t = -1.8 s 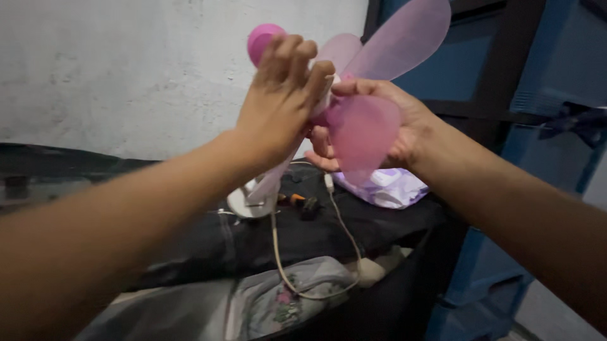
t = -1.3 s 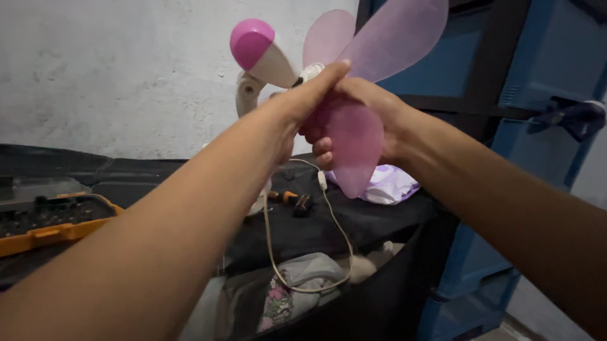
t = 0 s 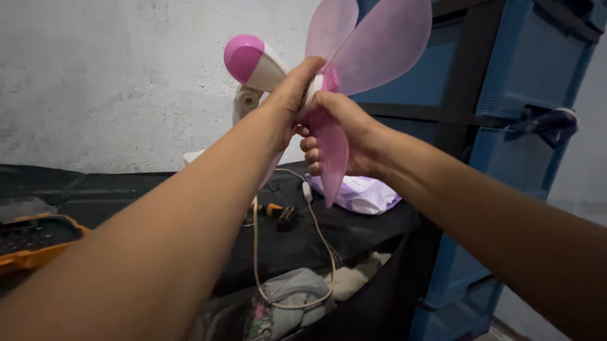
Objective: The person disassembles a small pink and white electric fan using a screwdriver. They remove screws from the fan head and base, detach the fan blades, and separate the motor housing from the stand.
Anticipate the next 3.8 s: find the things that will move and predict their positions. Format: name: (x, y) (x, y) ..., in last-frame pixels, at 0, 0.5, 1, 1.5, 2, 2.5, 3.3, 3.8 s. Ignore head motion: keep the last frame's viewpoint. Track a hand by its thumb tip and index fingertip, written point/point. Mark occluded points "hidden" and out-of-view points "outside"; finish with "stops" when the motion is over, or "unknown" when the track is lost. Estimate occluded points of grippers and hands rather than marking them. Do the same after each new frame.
pink and white clip fan: (308, 93) (301, 91) (304, 79) (309, 79) (302, 74) (302, 68) (305, 72) (320, 120)
left hand: (319, 58)/(330, 89) (301, 53)/(315, 77) (296, 57)/(298, 77) (309, 58)/(309, 84) (298, 52)/(303, 76) (297, 45)/(305, 69) (305, 48)/(312, 73) (294, 122)/(283, 106)
right hand: (305, 111)/(309, 128) (303, 108)/(306, 126) (300, 98)/(306, 118) (306, 109)/(314, 120) (301, 99)/(310, 116) (297, 90)/(309, 107) (300, 100)/(311, 111) (358, 110)/(336, 131)

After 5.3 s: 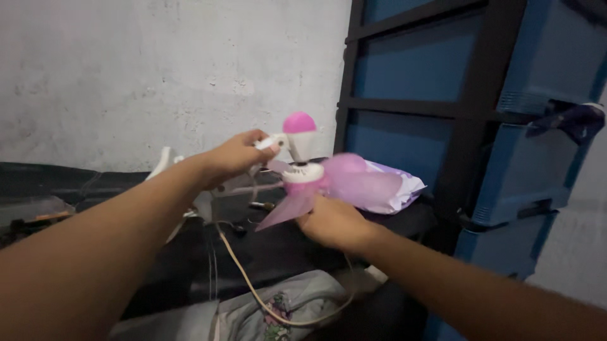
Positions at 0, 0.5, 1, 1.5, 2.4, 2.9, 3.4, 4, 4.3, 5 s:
pink and white clip fan: (283, 170) (274, 167) (272, 171) (282, 182) (281, 185) (280, 184) (278, 185) (266, 175) stops
orange and black T-handle screwdriver: (267, 207) (291, 215) (402, 193) (340, 185) (326, 180) (323, 180) (314, 186) (319, 180) (312, 184) (310, 186)
left hand: (277, 149)/(274, 148) (264, 140)/(262, 138) (268, 151)/(265, 148) (286, 171)/(285, 165) (285, 174)/(285, 168) (284, 173)/(285, 167) (289, 172)/(281, 162) (303, 164)/(311, 171) (303, 170)/(314, 168) (289, 166)/(301, 163)
right hand: (297, 217)/(299, 213) (295, 216)/(300, 214) (414, 186)/(417, 187) (339, 188)/(330, 194) (323, 183)/(312, 182) (321, 183)/(314, 182) (332, 209)/(313, 200) (340, 194)/(337, 152) (329, 176)/(322, 183) (312, 198)/(309, 188)

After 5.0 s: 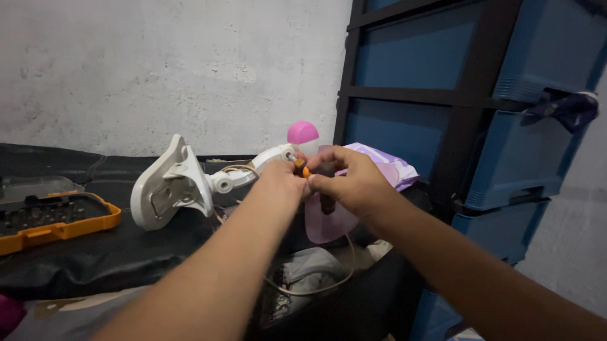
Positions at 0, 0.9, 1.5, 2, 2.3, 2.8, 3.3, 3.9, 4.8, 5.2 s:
orange and black T-handle screwdriver: (307, 171) (310, 166) (315, 169) (317, 169) (318, 164) (315, 161) (312, 164) (313, 158) (311, 160) (313, 164)
left hand: (287, 153)/(298, 150) (295, 150)/(307, 152) (294, 156)/(304, 146) (297, 156)/(308, 153) (308, 154)/(314, 158) (302, 154)/(307, 154) (300, 158)/(303, 159) (302, 151)/(306, 159) (300, 158)/(307, 160) (296, 155)/(304, 160)
right hand: (309, 181)/(307, 171) (320, 183)/(311, 156) (320, 176)/(317, 175) (320, 175)/(320, 183) (320, 171)/(321, 170) (317, 154)/(316, 166) (324, 158)/(317, 164) (316, 174)/(321, 128) (320, 180)/(306, 151) (325, 181)/(320, 158)

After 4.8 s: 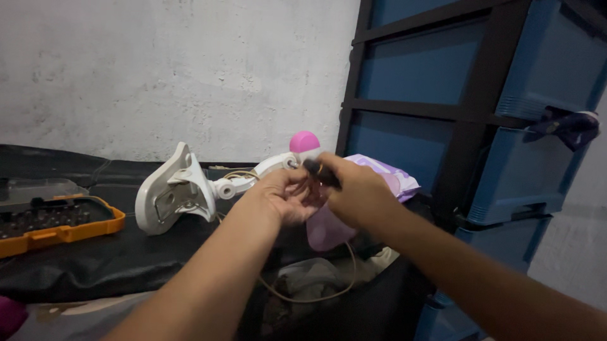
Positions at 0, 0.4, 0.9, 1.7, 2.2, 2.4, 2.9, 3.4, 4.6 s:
left hand: (305, 166)/(311, 169) (301, 163)/(308, 169) (296, 164)/(309, 169) (296, 168)/(304, 160) (295, 164)/(308, 165) (296, 166)/(304, 166) (293, 164)/(306, 162) (293, 165)/(305, 163) (294, 164)/(306, 157)
right hand: (325, 190)/(312, 161) (329, 190)/(325, 167) (323, 173)/(314, 183) (335, 166)/(321, 174) (319, 178)/(323, 183) (326, 170)/(317, 186) (316, 170)/(324, 180) (310, 175)/(331, 169) (328, 179)/(297, 195)

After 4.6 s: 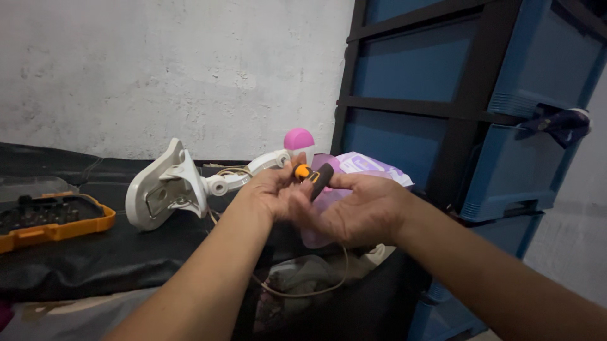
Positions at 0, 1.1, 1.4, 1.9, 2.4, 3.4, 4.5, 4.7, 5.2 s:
right hand: (323, 177)/(292, 193) (331, 164)/(315, 187) (312, 199)/(300, 172) (310, 180)/(309, 183) (322, 170)/(317, 189) (315, 176)/(323, 162) (334, 173)/(315, 202) (329, 177)/(339, 178) (333, 154)/(312, 170)

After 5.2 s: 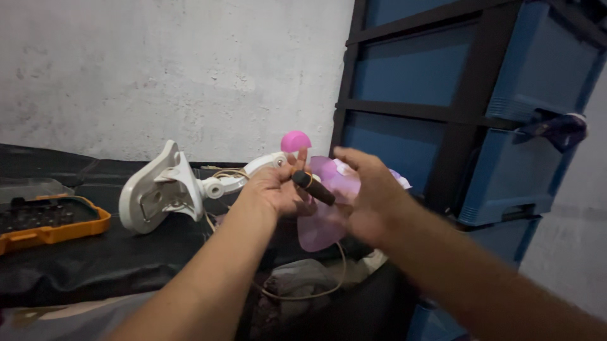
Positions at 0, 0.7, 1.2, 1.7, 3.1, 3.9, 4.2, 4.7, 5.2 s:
orange and black T-handle screwdriver: (306, 181) (313, 174) (316, 174) (321, 185) (304, 181) (310, 180) (310, 175) (306, 184) (313, 178)
right hand: (333, 159)/(312, 174) (319, 172)/(316, 164) (335, 174)/(328, 181) (336, 193)/(340, 174) (317, 176)/(321, 185) (320, 187)/(316, 187) (319, 192)/(318, 186) (321, 180)/(315, 183) (320, 182)/(310, 183)

